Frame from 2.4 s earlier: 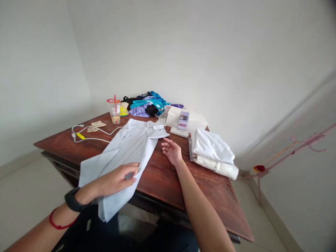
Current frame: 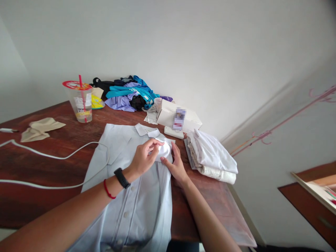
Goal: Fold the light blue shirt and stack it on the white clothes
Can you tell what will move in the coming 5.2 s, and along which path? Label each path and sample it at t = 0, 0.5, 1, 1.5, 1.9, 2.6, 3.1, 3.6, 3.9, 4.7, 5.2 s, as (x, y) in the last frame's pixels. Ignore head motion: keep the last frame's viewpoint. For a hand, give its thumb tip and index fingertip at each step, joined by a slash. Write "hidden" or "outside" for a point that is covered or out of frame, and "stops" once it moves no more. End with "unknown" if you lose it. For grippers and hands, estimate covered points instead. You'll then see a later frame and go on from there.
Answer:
light blue shirt: (134, 182) (132, 184) (132, 187) (132, 187) (131, 186) (132, 187) (131, 187) (132, 186) (130, 189) (140, 187) (145, 191)
left hand: (159, 146)/(164, 145) (151, 142)/(148, 138) (153, 140)/(153, 136) (149, 151)/(150, 145) (149, 147)/(152, 142) (150, 141)/(154, 140) (152, 142)/(154, 141) (151, 144)/(155, 142) (152, 140)/(156, 139) (157, 194)/(161, 197) (176, 242)/(166, 228)
right hand: (162, 157)/(171, 142) (157, 165)/(160, 149) (164, 159)/(160, 159) (146, 184)/(147, 184) (146, 184)/(154, 187) (158, 169)/(173, 179) (158, 169)/(167, 180) (168, 157)/(164, 167) (159, 162)/(160, 163) (156, 163)/(157, 158) (153, 165)/(150, 159)

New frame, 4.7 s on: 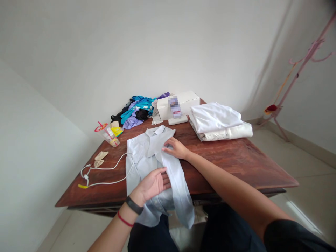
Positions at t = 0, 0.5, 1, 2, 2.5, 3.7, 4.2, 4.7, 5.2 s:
light blue shirt: (155, 168) (157, 169) (156, 172) (156, 171) (156, 170) (154, 171) (154, 176) (152, 178) (150, 176)
left hand: (167, 169)/(170, 170) (176, 189)/(175, 186) (180, 220)/(178, 212) (150, 157)/(155, 155) (156, 148)/(158, 146) (157, 168)/(155, 159) (168, 211)/(166, 202) (161, 211)/(164, 223) (166, 216)/(169, 213)
right hand: (163, 150)/(164, 147) (161, 153)/(160, 150) (163, 155)/(161, 147) (170, 141)/(169, 140) (170, 140)/(169, 141) (162, 163)/(159, 159) (162, 162)/(159, 157) (162, 159)/(160, 153) (162, 159)/(158, 150)

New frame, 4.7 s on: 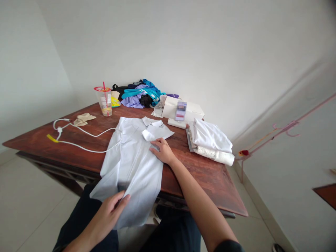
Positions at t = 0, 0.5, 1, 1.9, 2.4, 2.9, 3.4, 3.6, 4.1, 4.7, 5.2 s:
light blue shirt: (134, 162) (134, 159) (137, 163) (137, 158) stops
left hand: (132, 196)/(129, 207) (141, 201)/(142, 200) (150, 142)/(151, 138) (147, 128)/(151, 120) (150, 129)/(145, 121) (148, 131)/(152, 124) (144, 132)/(149, 128) (144, 130)/(148, 126) (141, 130)/(143, 129) (140, 124)/(140, 128) (140, 123)/(142, 127)
right hand: (151, 150)/(150, 143) (150, 149)/(150, 140) (148, 154)/(147, 144) (154, 145)/(152, 144) (152, 148)/(150, 143) (152, 147)/(150, 143) (155, 144)/(154, 141) (155, 146)/(153, 142) (154, 147)/(153, 139) stops

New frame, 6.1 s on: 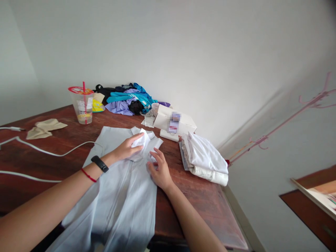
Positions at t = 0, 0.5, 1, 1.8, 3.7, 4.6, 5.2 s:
left hand: (144, 146)/(145, 133) (141, 142)/(141, 133) (136, 143)/(136, 134) (141, 146)/(142, 140) (144, 143)/(143, 144) unknown
right hand: (149, 164)/(149, 153) (151, 162)/(150, 155) (150, 163)/(148, 157) (151, 161)/(149, 162) (153, 159)/(151, 154) (154, 157)/(157, 148) (154, 157)/(156, 149)

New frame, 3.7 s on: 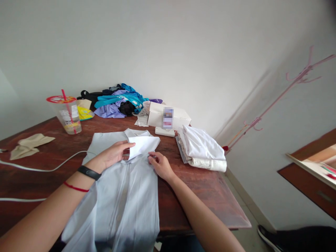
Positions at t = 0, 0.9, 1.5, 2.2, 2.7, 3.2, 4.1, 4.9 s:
right hand: (149, 158)/(148, 154) (150, 156)/(152, 146) (150, 156)/(151, 147) (152, 155)/(152, 151) (147, 162)/(145, 156) (145, 165)/(142, 159) (148, 163)/(145, 158) (148, 162)/(145, 158)

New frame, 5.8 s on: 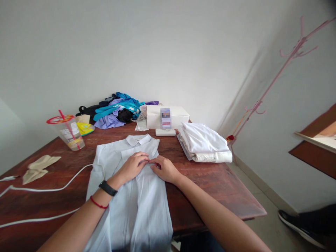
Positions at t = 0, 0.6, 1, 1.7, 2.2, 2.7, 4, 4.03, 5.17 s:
light blue shirt: (131, 189) (132, 188) (131, 194) (131, 197) (128, 197) (141, 199) (144, 201) (144, 201) (144, 189)
white power cord: (39, 193) (39, 193) (39, 193) (2, 226) (14, 222) stops
left hand: (146, 161)/(151, 162) (148, 163)/(151, 157) (139, 170)/(139, 160) (93, 183)/(103, 170) (85, 147)/(85, 154) (149, 147)/(150, 145) outside outside (133, 127)/(127, 133)
right hand: (152, 167)/(148, 163) (153, 167)/(149, 165) (152, 166)/(149, 166) (153, 166)/(150, 166) (153, 165)/(150, 166) (154, 158)/(152, 165) (161, 154)/(162, 154) (161, 154)/(163, 155) (166, 155)/(168, 155)

